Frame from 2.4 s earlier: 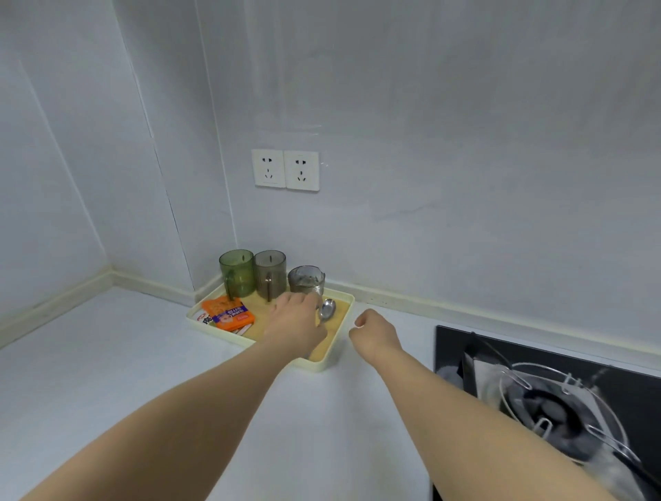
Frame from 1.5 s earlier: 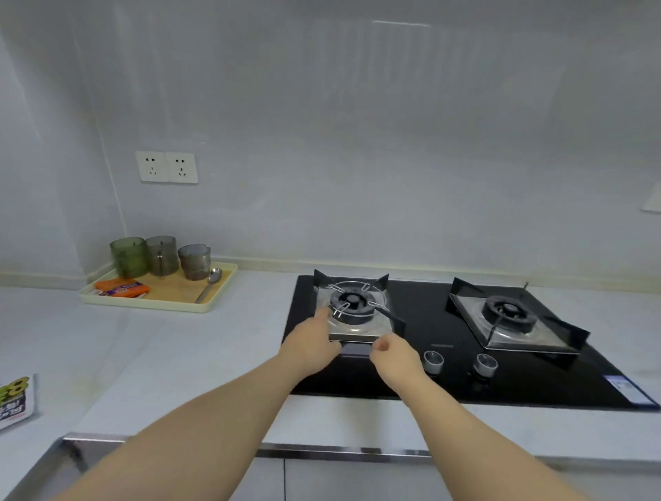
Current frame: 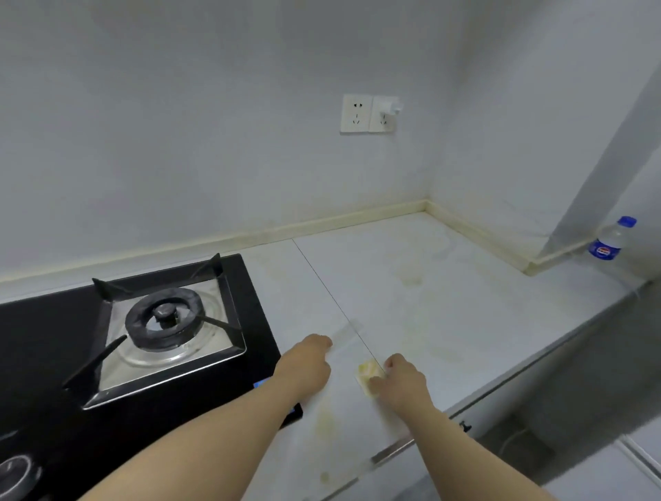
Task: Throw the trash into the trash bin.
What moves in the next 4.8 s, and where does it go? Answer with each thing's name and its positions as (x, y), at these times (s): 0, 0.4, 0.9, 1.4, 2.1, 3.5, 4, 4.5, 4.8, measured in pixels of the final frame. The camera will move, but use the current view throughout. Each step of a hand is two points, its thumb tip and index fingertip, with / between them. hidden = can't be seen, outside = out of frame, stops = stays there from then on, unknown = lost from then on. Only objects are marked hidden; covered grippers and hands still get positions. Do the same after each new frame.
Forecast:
yellow-stained white tissue: (369, 375) (374, 374) (377, 372) (334, 337) outside hidden hidden hidden hidden
clear plastic wrapper: (345, 334) (351, 332) (330, 322) (309, 317) outside hidden hidden hidden hidden
left hand: (320, 355)/(331, 331) (324, 356)/(328, 346) (328, 342)/(331, 344) (299, 343)/(309, 336) outside unknown
right hand: (377, 376)/(385, 369) (372, 376)/(380, 365) (378, 371)/(390, 365) (337, 338)/(344, 333) outside unknown

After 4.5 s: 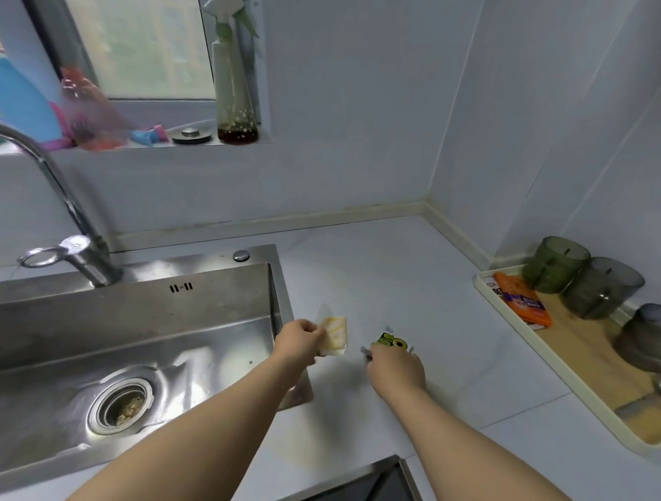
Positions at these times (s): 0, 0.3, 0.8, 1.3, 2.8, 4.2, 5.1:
yellow-stained white tissue: (333, 335) (338, 321) (362, 363) (203, 451) outside outside outside
clear plastic wrapper: (324, 314) (300, 328) (246, 361) (158, 413) hidden hidden hidden
black, green and white snack packet: (388, 344) (375, 306) (372, 358) (217, 439) outside outside outside
left hand: (321, 329)/(323, 335) (324, 323)/(330, 325) (349, 369)/(347, 375) (182, 442)/(174, 454) outside outside outside
right hand: (378, 351)/(375, 351) (386, 309)/(379, 318) (385, 396)/(382, 379) (226, 465)/(221, 466) outside outside outside

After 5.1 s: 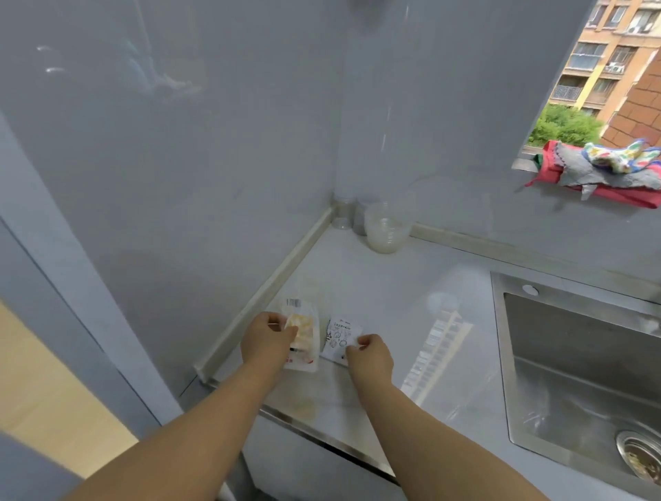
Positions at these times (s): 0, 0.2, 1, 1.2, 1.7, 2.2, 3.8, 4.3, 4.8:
yellow-stained white tissue: (299, 331) (293, 337) (270, 345) (277, 356) (290, 400) outside hidden hidden hidden
black, green and white snack packet: (299, 336) (292, 341) (269, 350) (276, 360) (300, 423) outside outside hidden hidden
small white printed sachet: (340, 341) (337, 337) (327, 341) (332, 337) (318, 390) outside outside hidden hidden
left hand: (294, 324)/(287, 320) (287, 329)/(280, 325) (266, 334)/(258, 333) (271, 343)/(264, 339) (287, 389)/(282, 378) outside outside unknown
right hand: (353, 346)/(357, 338) (340, 344)/(356, 340) (339, 349)/(339, 352) (346, 340)/(348, 347) (333, 397)/(341, 410) outside outside outside outside

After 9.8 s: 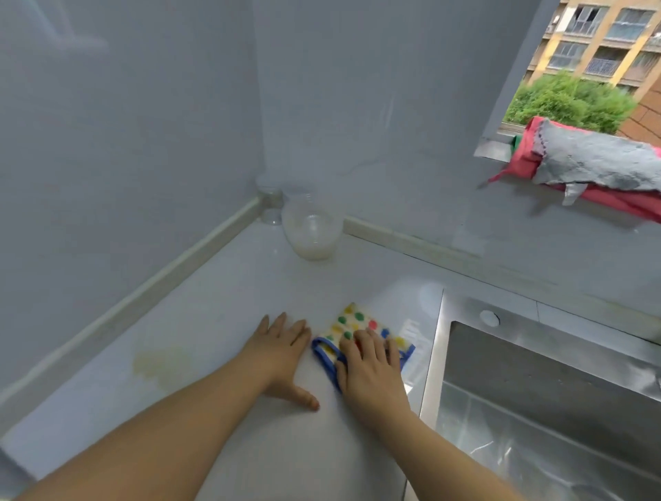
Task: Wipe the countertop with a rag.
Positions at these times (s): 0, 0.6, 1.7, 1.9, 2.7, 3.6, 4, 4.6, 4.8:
polka-dot rag with blue trim: (362, 343) (368, 346) (374, 327) (300, 351) (274, 385) (161, 312) (180, 310) (200, 280) (153, 317)
left hand: (319, 399)/(309, 322) (317, 403)/(314, 315) (292, 332)/(282, 286) (224, 327)/(233, 295) (327, 387)/(345, 348) (213, 310)/(211, 283) (229, 311)/(228, 282) (239, 285)/(237, 259) (207, 320)/(215, 290)
right hand: (338, 369)/(342, 371) (334, 368)/(335, 372) (339, 327)/(349, 304) (284, 344)/(296, 320) (360, 408)/(365, 399) (273, 349)/(277, 324) (275, 330)/(281, 316) (272, 304)/(280, 296) (271, 320)/(279, 301)

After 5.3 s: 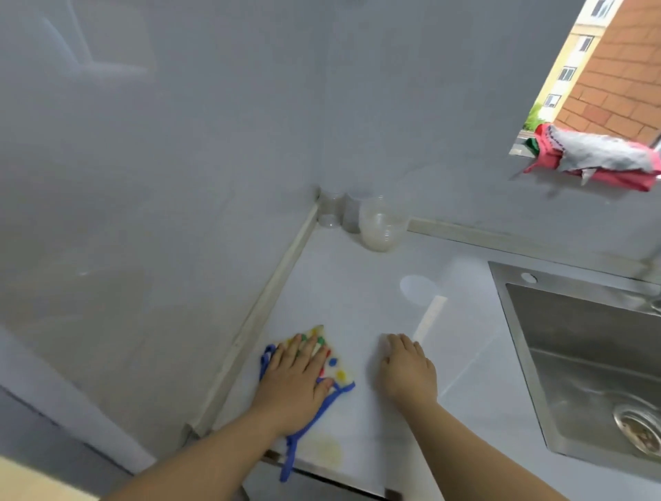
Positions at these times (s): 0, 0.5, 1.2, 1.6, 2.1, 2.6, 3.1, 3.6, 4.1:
polka-dot rag with blue trim: (304, 372) (339, 380) (360, 426) (301, 414) (347, 445) (448, 453) outside outside outside
left hand: (339, 379)/(324, 335) (379, 384)/(361, 346) (387, 423)/(369, 377) (338, 405)/(313, 373) (350, 391)/(342, 366) (351, 399)/(361, 368) (452, 432)/(450, 397) outside/(599, 449) outside/(606, 448)
right hand: (390, 355)/(386, 334) (413, 398)/(408, 373) (447, 407)/(437, 379) (457, 421)/(445, 395) (402, 426)/(392, 394) (420, 442)/(410, 404) (549, 477)/(554, 438) outside outside

